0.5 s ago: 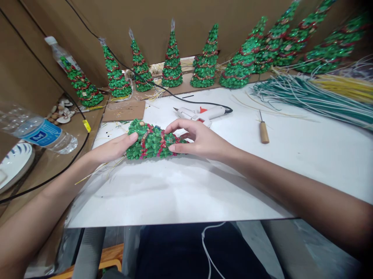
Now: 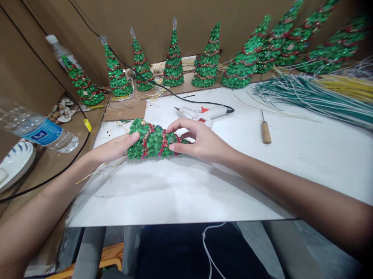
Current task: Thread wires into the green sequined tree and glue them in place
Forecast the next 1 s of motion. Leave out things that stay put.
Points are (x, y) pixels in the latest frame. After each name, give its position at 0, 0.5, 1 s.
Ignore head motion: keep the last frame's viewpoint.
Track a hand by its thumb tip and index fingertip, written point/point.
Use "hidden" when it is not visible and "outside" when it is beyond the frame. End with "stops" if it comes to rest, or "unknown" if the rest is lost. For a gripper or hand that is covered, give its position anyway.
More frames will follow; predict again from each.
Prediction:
right hand: (169, 147)/(167, 135) (220, 111)/(206, 104) (217, 115)/(206, 112)

